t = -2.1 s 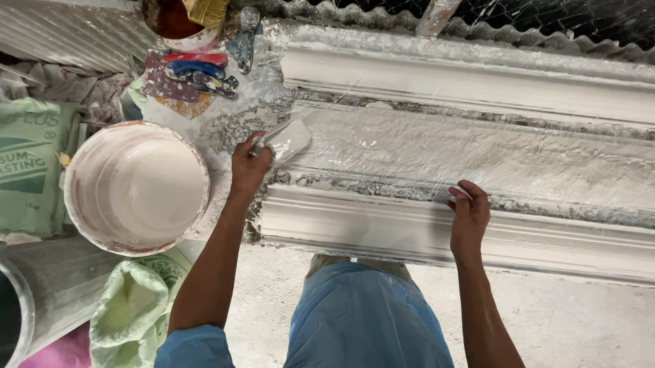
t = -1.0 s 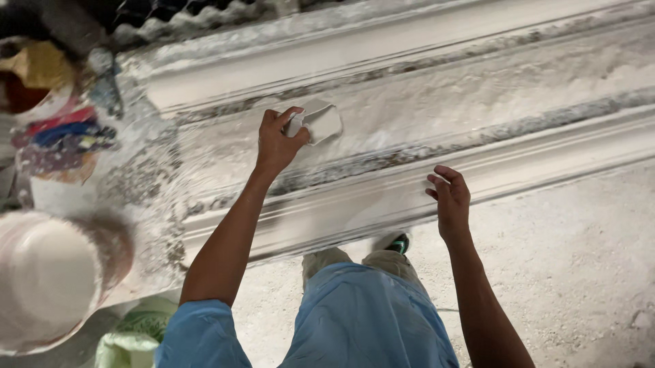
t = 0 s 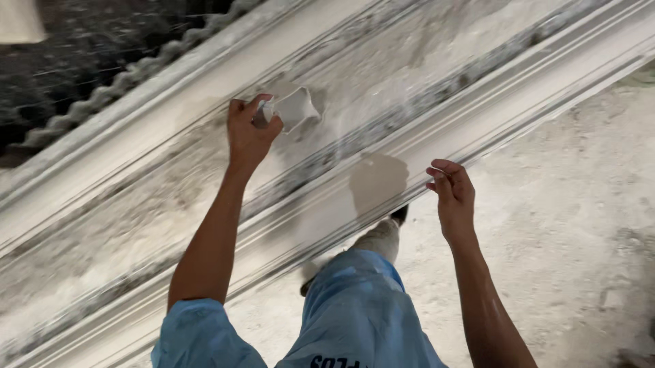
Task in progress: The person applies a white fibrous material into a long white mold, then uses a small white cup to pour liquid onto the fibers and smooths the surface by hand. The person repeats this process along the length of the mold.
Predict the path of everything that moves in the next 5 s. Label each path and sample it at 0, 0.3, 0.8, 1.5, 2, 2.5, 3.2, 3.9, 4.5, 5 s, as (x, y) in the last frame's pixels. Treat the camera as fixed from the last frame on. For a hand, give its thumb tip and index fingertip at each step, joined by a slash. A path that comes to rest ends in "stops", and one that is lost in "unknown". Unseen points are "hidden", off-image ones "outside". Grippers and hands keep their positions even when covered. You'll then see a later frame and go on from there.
small white rectangular cup: (291, 109) (395, 36) outside outside outside (441, 26) (179, 203) outside outside outside
left hand: (278, 120)/(270, 100) (378, 64)/(372, 38) outside outside outside (444, 51)/(422, 35) (231, 186)/(197, 179) (35, 308)/outside outside outside
right hand: (439, 175)/(435, 166) (538, 115)/(530, 108) (641, 1)/outside outside outside outside (337, 121)/(323, 112) (137, 237)/(119, 226) (38, 311)/(11, 294) outside

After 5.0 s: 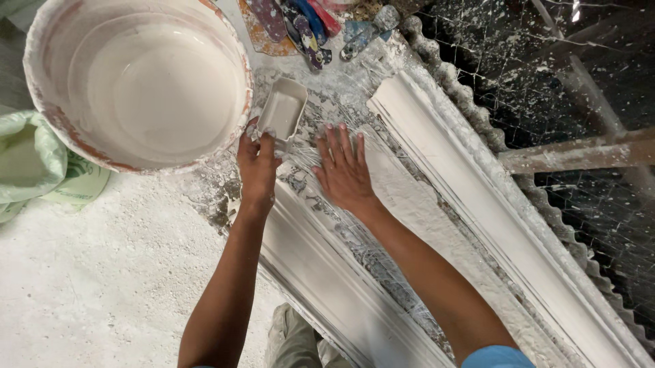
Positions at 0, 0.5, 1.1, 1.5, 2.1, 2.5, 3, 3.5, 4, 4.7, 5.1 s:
small white rectangular cup: (281, 109) (267, 100) (264, 108) (261, 102) (261, 102) (261, 102) (261, 102) (261, 102) hidden hidden hidden
left hand: (267, 133)/(256, 117) (258, 122)/(271, 125) (268, 137)/(249, 136) (294, 177)/(264, 157) (312, 195)/(284, 166) (313, 194)/(286, 165) (318, 210)/(291, 180) (370, 266)/(349, 235) outside outside outside
right hand: (312, 166)/(319, 134) (342, 198)/(350, 162) (355, 187)/(366, 152) (330, 186)/(338, 152) (341, 179)/(352, 145) (344, 171)/(349, 135) (359, 186)/(361, 153) (435, 269)/(432, 237) (520, 364)/(512, 331) outside outside

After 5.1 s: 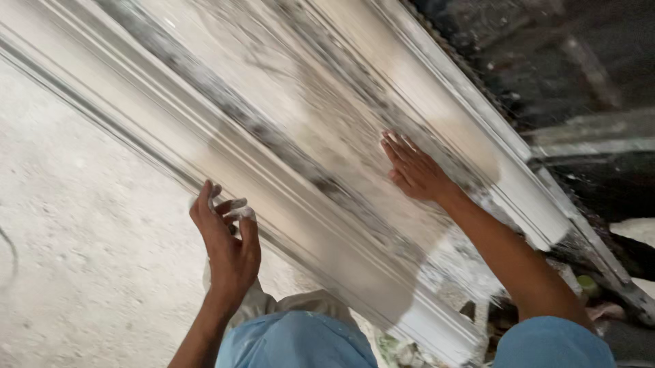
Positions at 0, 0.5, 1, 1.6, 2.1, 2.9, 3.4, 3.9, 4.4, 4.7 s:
left hand: (246, 212)/(209, 181) (397, 303)/(374, 275) (408, 325)/(380, 300) (392, 340)/(362, 320) (386, 334)/(355, 311) (332, 282)/(301, 257) (220, 226)/(181, 194) (173, 190)/(126, 157) (40, 71)/outside outside
right hand: (390, 171)/(385, 138) (473, 254)/(468, 223) (458, 260)/(468, 229) (411, 236)/(421, 204) (448, 257)/(456, 225) (334, 171)/(338, 135) (294, 107)/(297, 69) (270, 101)/(277, 61) outside outside

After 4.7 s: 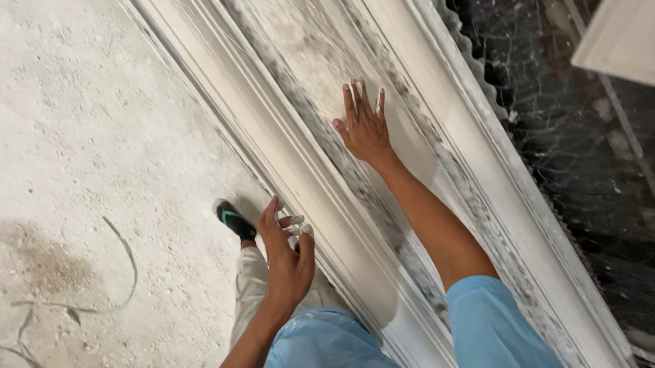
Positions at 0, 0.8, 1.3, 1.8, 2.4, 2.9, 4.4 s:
left hand: (305, 230)/(274, 200) outside outside outside outside outside (308, 4)/(325, 25)
right hand: (333, 120)/(347, 84) outside outside outside outside outside outside/(330, 14)

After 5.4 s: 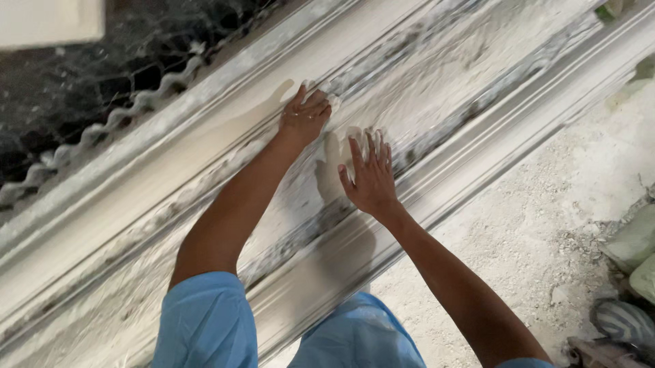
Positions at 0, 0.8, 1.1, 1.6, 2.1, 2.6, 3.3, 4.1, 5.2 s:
left hand: (329, 116)/(335, 108) (377, 44)/(383, 46) (384, 132)/(376, 121) (304, 135)/(315, 118) (341, 120)/(356, 107) outside/(429, 1) outside (516, 26)/(508, 19) (423, 84)/(407, 85)
right hand: (338, 162)/(351, 128) (415, 82)/(413, 42) (410, 89)/(395, 59) (380, 104)/(384, 71) (398, 98)/(408, 65) (435, 72)/(450, 34) (529, 13)/outside (517, 24)/outside (467, 35)/(457, 6)

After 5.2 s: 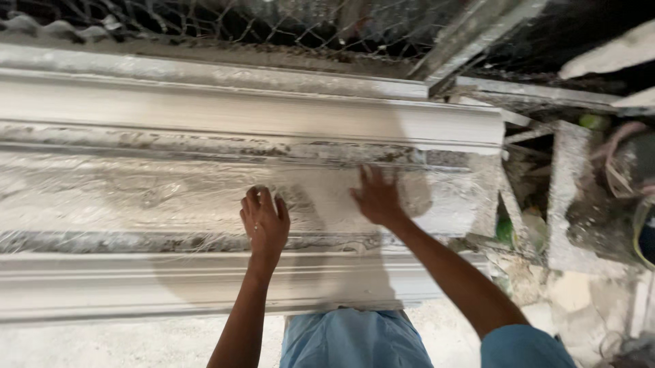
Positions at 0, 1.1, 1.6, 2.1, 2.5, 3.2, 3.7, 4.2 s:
left hand: (278, 198)/(267, 189) (374, 177)/(389, 172) (446, 188)/(472, 180) (397, 203)/(403, 191) (389, 236)/(391, 217) (420, 212)/(416, 193) (462, 203)/(467, 181) (447, 198)/(447, 189)
right hand: (345, 187)/(359, 160) (416, 193)/(433, 177) (473, 193)/(488, 180) (438, 183)/(435, 176) (436, 188)/(437, 180) (455, 174)/(457, 154) (466, 184)/(453, 183) (453, 198)/(452, 179)

